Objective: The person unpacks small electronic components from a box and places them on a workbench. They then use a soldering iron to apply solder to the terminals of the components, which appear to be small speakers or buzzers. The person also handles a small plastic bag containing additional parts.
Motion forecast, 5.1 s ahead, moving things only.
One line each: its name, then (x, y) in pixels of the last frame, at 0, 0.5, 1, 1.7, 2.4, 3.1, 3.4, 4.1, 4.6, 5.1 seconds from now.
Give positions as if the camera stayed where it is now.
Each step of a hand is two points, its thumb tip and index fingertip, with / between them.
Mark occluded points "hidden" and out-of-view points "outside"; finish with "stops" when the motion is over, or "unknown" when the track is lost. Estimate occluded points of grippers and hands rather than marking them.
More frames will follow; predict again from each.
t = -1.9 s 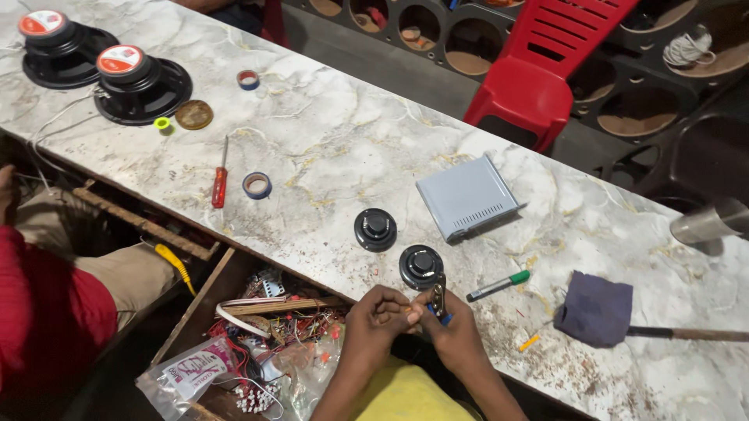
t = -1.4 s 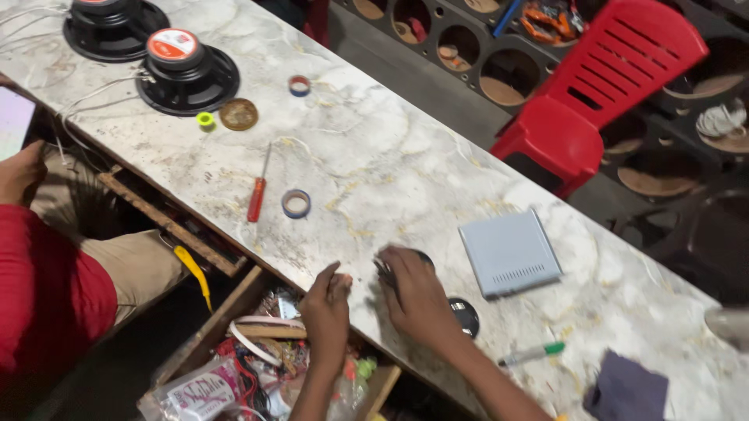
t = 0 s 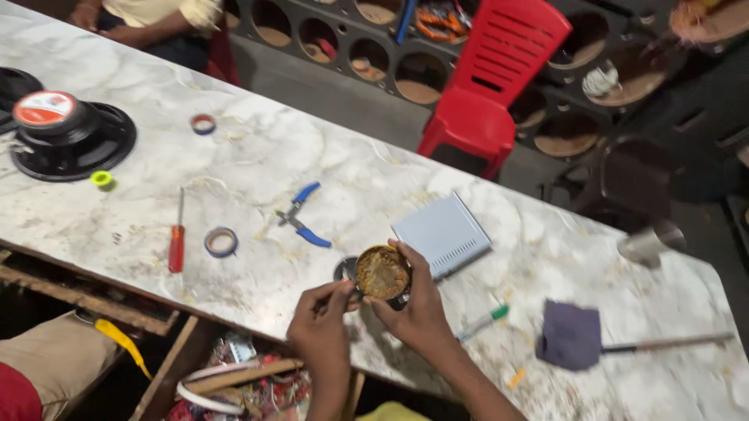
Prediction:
round tin of brown flux: (382, 272) (405, 314) (443, 329) (438, 330) (415, 337) (447, 350) (457, 355) (460, 346) stops
yellow soldering iron: (111, 331) (111, 331) (111, 331) (111, 331) (111, 331) (111, 331) (111, 331) (176, 297) (456, 315) (538, 390)
tiny orange wired component: (355, 288) (387, 307) (318, 316) stops
tiny orange wired component: hidden hidden (352, 318) (374, 322) (400, 326) (357, 330) stops
left hand: (343, 293)/(340, 289) (384, 307)/(381, 303) (318, 311)/(310, 315) (370, 321)/(364, 323) (398, 327)/(391, 330) (351, 339)/(345, 332) (171, 327)/(152, 345) (210, 332)/(217, 329) (215, 243)/(168, 216) unknown
right hand: (369, 301)/(400, 244) (401, 331)/(427, 298) (427, 351)/(462, 302) (419, 354)/(451, 302) (411, 363)/(426, 309) (432, 371)/(463, 332) (443, 375)/(476, 335) (363, 330)/(367, 300) (474, 329)/(480, 318) (562, 404)/(581, 406)

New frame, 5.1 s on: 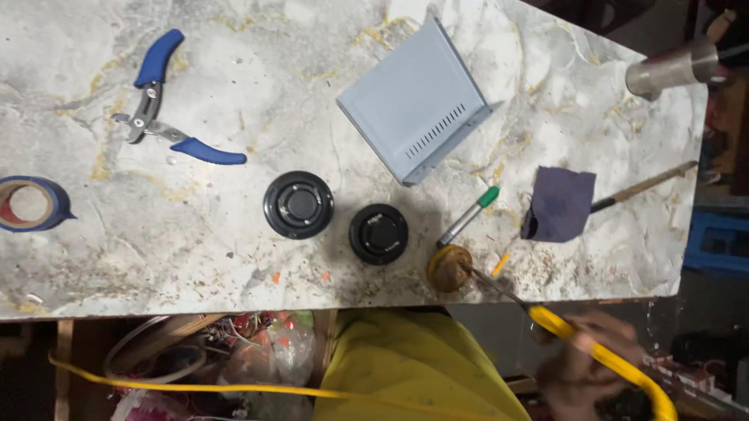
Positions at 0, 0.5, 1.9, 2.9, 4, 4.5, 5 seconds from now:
yellow soldering iron: (552, 322) (527, 312) outside (594, 341) (600, 343) (602, 347) (586, 330)
lime green solder spool: hidden hidden outside outside outside outside (400, 353)
right hand: (582, 338)/(595, 328) (537, 316)/(539, 305) (566, 384)/(570, 374) (585, 286)/(577, 304) (588, 291)/(582, 308) (589, 292)/(583, 311) (588, 286)/(580, 299)

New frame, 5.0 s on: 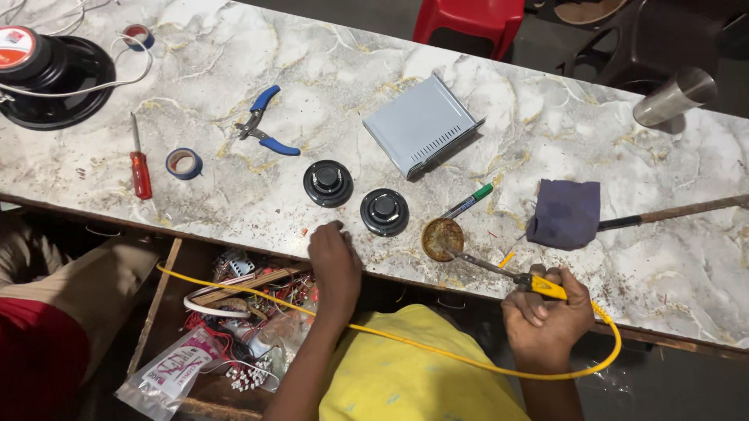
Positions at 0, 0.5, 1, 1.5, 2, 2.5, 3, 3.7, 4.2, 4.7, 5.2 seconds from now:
yellow soldering iron: (536, 283) (535, 281) (545, 277) (538, 277) (504, 263) (469, 248) (464, 250) (462, 256) stops
lime green solder spool: (362, 260) (331, 244) stops
tiny orange wired component: (304, 232) (308, 229) (391, 232) (391, 220) (393, 216) (391, 215) (392, 215) (393, 214) (399, 216) stops
left hand: (348, 235)/(343, 223) (309, 233)/(302, 228) (382, 243)/(384, 230) (388, 235)/(384, 231) (391, 235)/(388, 229) (390, 235)/(387, 228) (391, 234)/(387, 230) stops
right hand: (570, 270)/(559, 280) (565, 266)/(555, 275) (578, 264)/(565, 272) (574, 268)/(558, 271) (542, 260)/(528, 264) (497, 245)/(487, 252) (491, 251)/(481, 253) (479, 273)/(471, 264) (482, 270)/(472, 262) (488, 269)/(479, 259) (488, 272)/(479, 262)

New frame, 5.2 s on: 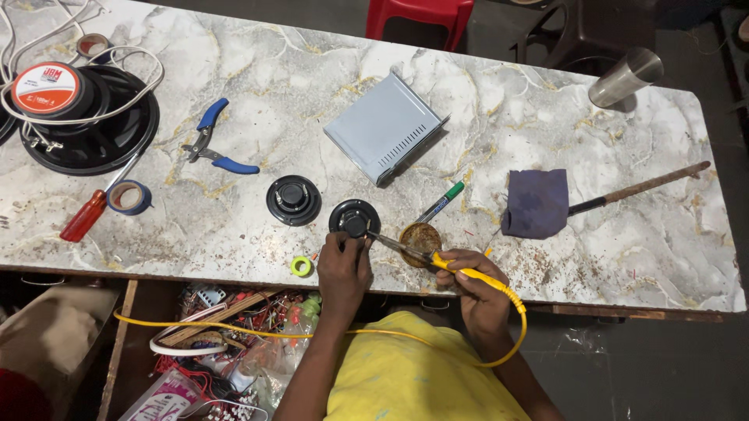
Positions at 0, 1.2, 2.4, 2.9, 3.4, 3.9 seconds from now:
yellow soldering iron: (440, 261) (478, 274) (486, 274) (482, 273) (483, 278) (487, 278)
left hand: (366, 244)/(360, 240) (367, 247)/(360, 243) (373, 252)/(367, 248) (368, 251)/(359, 256) (358, 257)/(348, 251) (325, 267)/(316, 259)
right hand: (462, 274)/(453, 265) (501, 292)/(491, 280) (510, 290)/(501, 279) (508, 289)/(499, 278) (507, 292)/(500, 281) (512, 293)/(505, 282)

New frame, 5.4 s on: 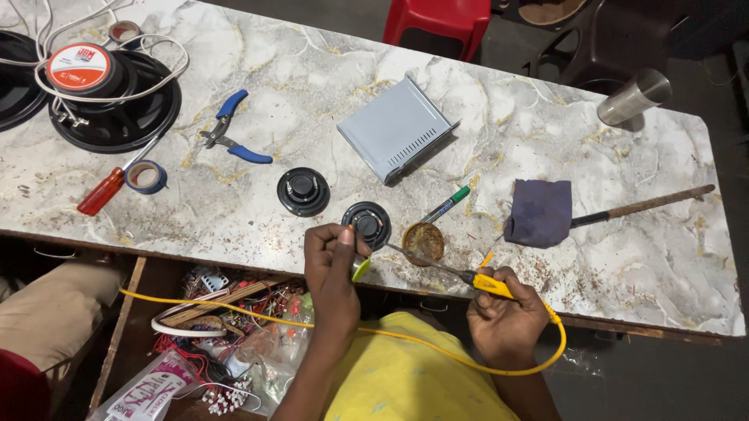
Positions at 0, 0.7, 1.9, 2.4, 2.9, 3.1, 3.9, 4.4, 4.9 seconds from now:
yellow soldering iron: (485, 283) (487, 283) (488, 283) (486, 284) (486, 287) (482, 285) (448, 243) (412, 220) (402, 217)
lime green solder spool: (360, 270) (370, 276) (373, 273) (364, 265) (333, 240) stops
left hand: (346, 234)/(350, 236) (358, 238)/(359, 239) (362, 238)/(362, 238) (354, 235)/(355, 236) (323, 224)/(319, 224) (316, 209)/(311, 207) (310, 212)/(305, 211) (317, 212)/(311, 209) (316, 212)/(311, 210)
right hand: (516, 279)/(502, 277) (517, 280)/(504, 277) (516, 281)/(506, 279) (518, 282)/(505, 280) (520, 285)/(505, 282) (515, 283)/(502, 280) (485, 245)/(472, 238) (439, 221)/(430, 216) (425, 216)/(416, 212)

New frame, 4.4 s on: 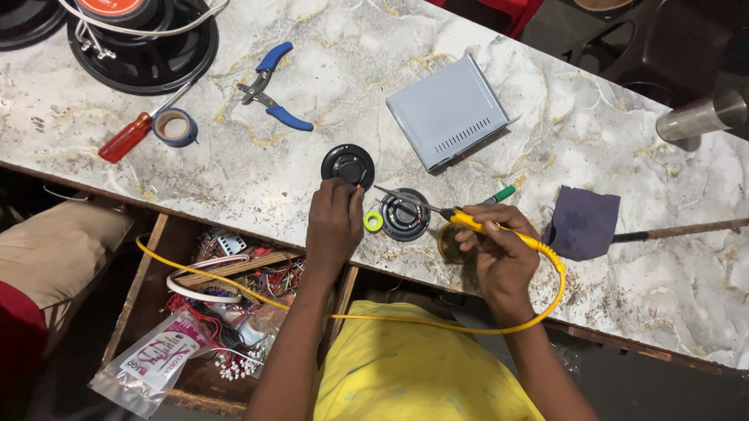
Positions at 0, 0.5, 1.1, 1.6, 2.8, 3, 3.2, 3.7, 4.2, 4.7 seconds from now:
yellow soldering iron: (463, 219) (451, 213) (440, 208) (426, 209) (422, 218) (418, 218) (421, 219) (424, 221) (421, 223) (451, 240)
right hand: (495, 225)/(484, 217) (477, 215)/(468, 210) (462, 212)/(453, 205) (440, 225)/(433, 215) (416, 224)/(412, 218) (425, 235)/(418, 228) (431, 236)/(423, 232) (434, 237)/(426, 231) (431, 241)/(424, 234) (458, 264)/(455, 253)

